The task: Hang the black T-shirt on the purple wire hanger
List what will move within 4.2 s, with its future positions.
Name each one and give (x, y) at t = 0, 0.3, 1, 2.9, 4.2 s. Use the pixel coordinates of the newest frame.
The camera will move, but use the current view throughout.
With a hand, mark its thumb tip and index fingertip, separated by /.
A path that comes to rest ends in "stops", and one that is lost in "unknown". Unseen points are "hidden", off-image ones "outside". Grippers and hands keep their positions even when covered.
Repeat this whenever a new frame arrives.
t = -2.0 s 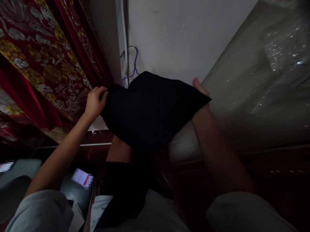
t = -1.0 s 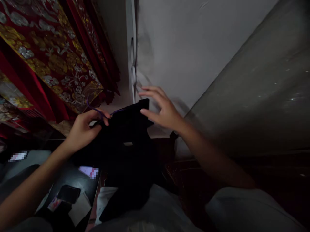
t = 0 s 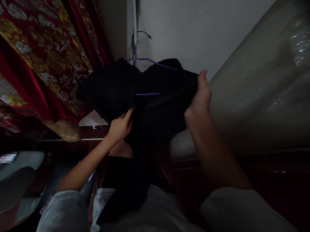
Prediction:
black T-shirt: (145, 113) (147, 117) (141, 114) (137, 117) (137, 132)
left hand: (132, 123)/(134, 109) (138, 137)/(136, 141) (141, 138)/(135, 136) (111, 120)/(113, 122) (107, 124)/(105, 124)
right hand: (205, 70)/(184, 75) (199, 93)/(200, 89) (140, 136)/(142, 137) (140, 120)/(140, 125) (145, 96)/(146, 100)

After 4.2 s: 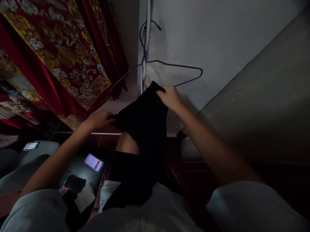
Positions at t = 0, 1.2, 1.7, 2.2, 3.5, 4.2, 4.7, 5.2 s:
black T-shirt: (145, 129) (159, 110) (158, 110) (153, 102) (148, 116) (154, 114) (151, 111) (152, 106)
purple wire hanger: (146, 72) (137, 64) (140, 66) (130, 59) (162, 65) (150, 61) (153, 65) (153, 65)
left hand: (114, 120)/(112, 120) (113, 76)/(111, 77) (128, 74)/(132, 70) (118, 69)/(117, 72) (100, 89)/(109, 88) (143, 117)/(145, 102) (147, 129)/(149, 129) (149, 128)/(138, 118)
right hand: (155, 91)/(157, 95) (194, 66)/(192, 73) unknown

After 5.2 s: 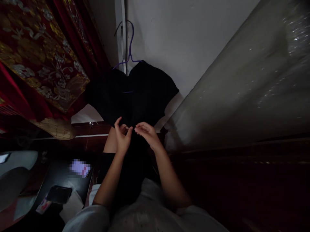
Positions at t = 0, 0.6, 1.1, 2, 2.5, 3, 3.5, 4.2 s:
black T-shirt: (135, 106) (132, 107) (131, 107) (132, 110) (136, 117) (127, 108) (135, 140) (135, 134)
left hand: (133, 128)/(122, 118) (130, 132)/(123, 120) (129, 131)/(120, 120) (136, 135)/(134, 124) (136, 77)/(138, 75) unknown
right hand: (134, 130)/(135, 129) (131, 129)/(132, 134) (130, 127)/(133, 131) (133, 76)/(135, 83) (140, 74)/(143, 83) (129, 113)/(132, 118) (131, 123)/(132, 115) (127, 96)/(118, 92)

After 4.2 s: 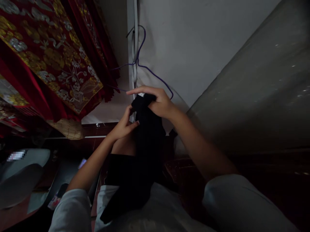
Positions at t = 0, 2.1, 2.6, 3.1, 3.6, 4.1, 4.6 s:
black T-shirt: (146, 135) (154, 112) (158, 112) (157, 105) (145, 110) (130, 135) (145, 104)
purple wire hanger: (137, 75) (136, 67) (142, 64) (156, 52) (122, 54) (98, 103) (125, 52)
left hand: (140, 122)/(139, 106) (112, 77)/(110, 79) (124, 67)/(122, 68) (130, 62)/(130, 61) (113, 51)/(128, 63) (94, 108)/(92, 112) (119, 105)/(123, 94)
right hand: (139, 97)/(130, 93) (188, 69)/(190, 76) unknown

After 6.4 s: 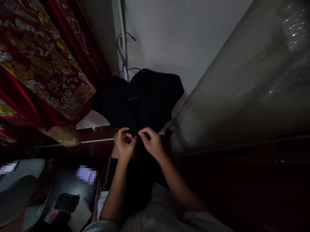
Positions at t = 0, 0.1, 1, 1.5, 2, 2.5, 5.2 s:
black T-shirt: (139, 111) (138, 110) (141, 118) (134, 107) (135, 106) (142, 118) (140, 114)
purple wire hanger: (126, 75) (126, 75) (126, 75) (126, 75) (126, 75) (126, 75) (119, 73)
left hand: (137, 136)/(128, 129) (137, 136)/(127, 129) (139, 89)/(137, 92) (97, 69)/(102, 79) (111, 115)/(110, 112) (134, 111)/(135, 115) (98, 83)/(98, 88)
right hand: (140, 132)/(139, 135) (140, 123)/(140, 127) (138, 93)/(140, 96) (131, 112)/(135, 117) (128, 121)/(130, 124) (121, 144)/(117, 134) unknown

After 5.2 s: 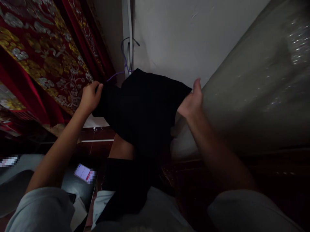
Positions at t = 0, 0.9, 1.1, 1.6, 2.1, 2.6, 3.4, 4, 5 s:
black T-shirt: (143, 116) (140, 125) (129, 152) (131, 155) (130, 158) (127, 157) (139, 117) (137, 116) (134, 115)
purple wire hanger: (124, 75) (92, 86) (94, 108) (117, 135) (113, 136) (103, 128) (133, 69) (136, 77) (136, 77)
left hand: (104, 83)/(103, 88) (101, 80)/(97, 92) (105, 91)/(104, 101) (138, 122)/(143, 107) (135, 124)/(137, 113) (127, 113)/(137, 110) (127, 129)/(133, 114) (137, 137)/(134, 139) (138, 139)/(133, 138)

